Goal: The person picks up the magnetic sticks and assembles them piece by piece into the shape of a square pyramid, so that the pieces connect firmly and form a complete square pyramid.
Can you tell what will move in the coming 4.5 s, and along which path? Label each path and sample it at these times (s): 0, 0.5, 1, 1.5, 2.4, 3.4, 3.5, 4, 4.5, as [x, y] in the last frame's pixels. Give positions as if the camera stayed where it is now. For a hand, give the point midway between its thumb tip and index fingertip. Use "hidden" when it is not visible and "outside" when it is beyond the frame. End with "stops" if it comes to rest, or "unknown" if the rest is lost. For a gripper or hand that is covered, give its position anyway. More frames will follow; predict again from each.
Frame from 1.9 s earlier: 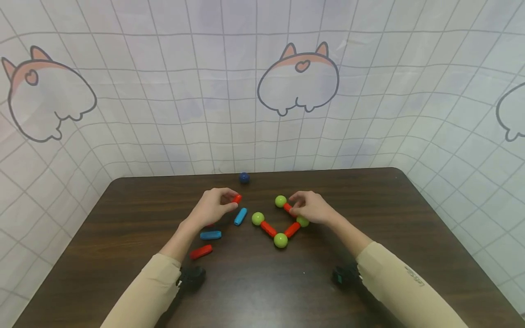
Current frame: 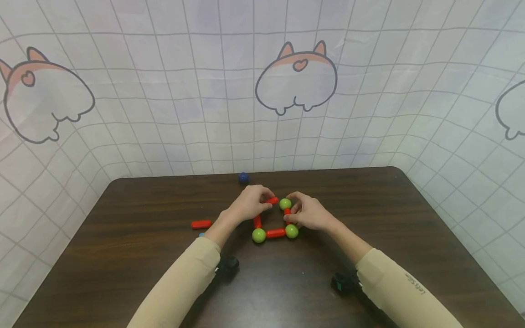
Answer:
light blue magnetic stick: [238, 217] [238, 217] [238, 217] [238, 217] [238, 214] [236, 206] [237, 203] [244, 194] [247, 192]
left hand: [273, 201] [275, 202] [261, 193] [245, 198] [241, 209] [241, 200] [242, 198] [247, 191] [250, 190]

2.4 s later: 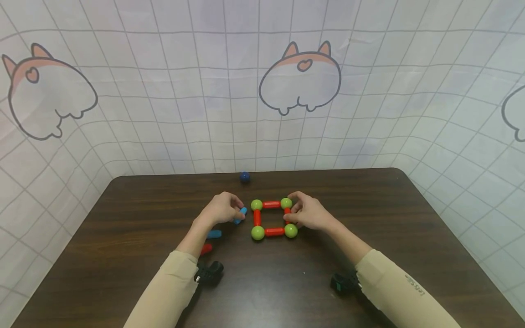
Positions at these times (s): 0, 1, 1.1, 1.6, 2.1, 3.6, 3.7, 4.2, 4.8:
light blue magnetic stick: [241, 215] [239, 207] [240, 205] [247, 195] [250, 193] [254, 195] [254, 195] [261, 192] [266, 190]
left hand: [244, 210] [244, 201] [245, 200] [249, 192] [252, 191] [251, 192] [247, 192] [236, 200] [220, 207]

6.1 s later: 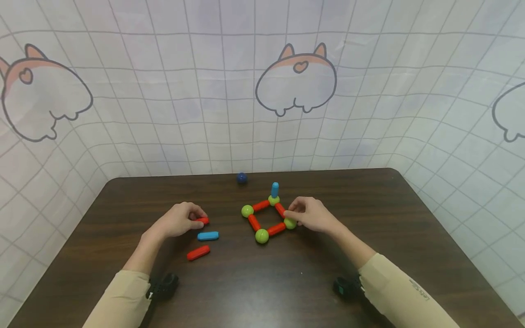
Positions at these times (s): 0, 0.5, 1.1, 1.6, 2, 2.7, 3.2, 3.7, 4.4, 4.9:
red magnetic stick: [281, 210] [280, 210] [281, 214] [280, 216] [279, 216] [279, 216] [279, 217] [281, 219] [283, 221] [283, 224]
light blue magnetic stick: [275, 190] [275, 190] [280, 193] [280, 195] [280, 195] [280, 195] [280, 195] [284, 197] [289, 200] [292, 204]
red magnetic stick: [201, 221] [207, 212] [223, 198] [236, 194] [245, 195] [247, 194] [248, 195] [252, 194] [259, 191] [264, 189]
left hand: [207, 219] [212, 211] [228, 199] [240, 194] [246, 193] [250, 192] [244, 192] [229, 198] [216, 229] [216, 231]
right hand: [285, 211] [280, 202] [280, 204] [279, 205] [278, 204] [278, 204] [277, 201] [280, 202] [283, 205] [287, 212]

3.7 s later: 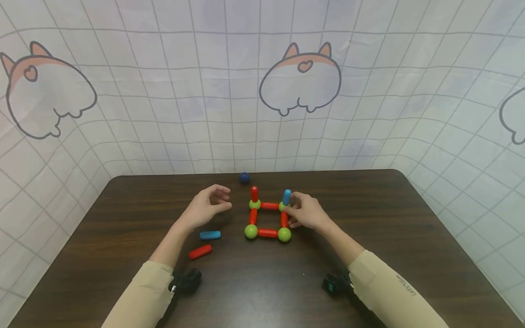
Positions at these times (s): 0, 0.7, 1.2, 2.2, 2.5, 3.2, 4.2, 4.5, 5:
red magnetic stick: [284, 220] [285, 222] [285, 224] [275, 230] [273, 231] stops
light blue magnetic stick: [286, 198] [292, 201] [295, 204] [292, 218] [291, 221] stops
red magnetic stick: [254, 194] [261, 191] [267, 189] [283, 192] stops
light blue magnetic stick: [211, 235] [210, 235] [213, 233] [215, 228] [218, 222] [228, 210] [247, 196] [251, 196] [254, 196]
left hand: [232, 198] [218, 229] [218, 231] [220, 226] [221, 219] [232, 208] [249, 195] [253, 195] [255, 194]
right hand: [283, 202] [286, 205] [290, 212] [290, 226] [293, 223] [283, 204] stops

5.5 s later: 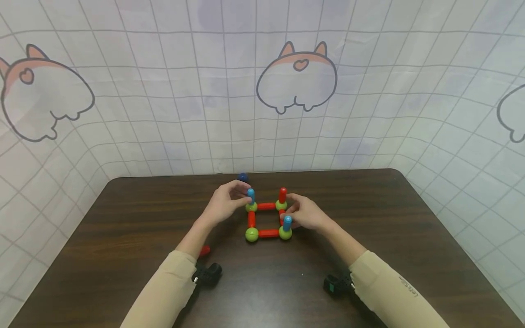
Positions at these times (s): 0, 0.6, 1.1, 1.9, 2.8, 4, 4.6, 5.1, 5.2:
red magnetic stick: [269, 234] [268, 235] [258, 230] [255, 226] [254, 218] [251, 213] stops
light blue magnetic stick: [287, 223] [286, 227] [274, 229] [266, 228] [257, 226] [250, 223] stops
red magnetic stick: [283, 195] [286, 198] [289, 202] [292, 208] [292, 220] [286, 222] stops
light blue magnetic stick: [251, 196] [254, 196] [260, 191] [269, 189] [283, 194] stops
red magnetic stick: [204, 251] [204, 251] [204, 251] [197, 251] [206, 242] [227, 207] [238, 194] [246, 193] [247, 193]
left hand: [251, 194] [236, 200] [226, 217] [207, 247] [213, 238] [232, 204] [242, 193] [250, 191] [251, 191]
right hand: [282, 204] [283, 204] [284, 208] [287, 216] [289, 227] [283, 204] stops

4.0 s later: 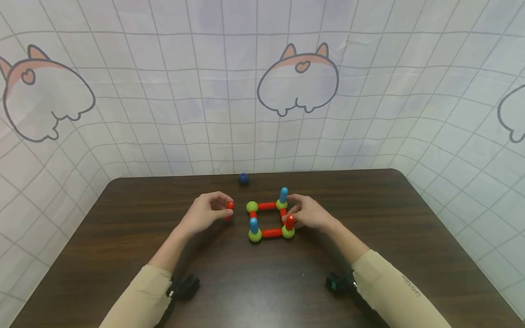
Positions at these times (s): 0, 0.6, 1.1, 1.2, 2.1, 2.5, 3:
red magnetic stick: [230, 210] [240, 197] [249, 195] [249, 195] [251, 195] [251, 195] hidden
left hand: [234, 206] [244, 195] [251, 192] stops

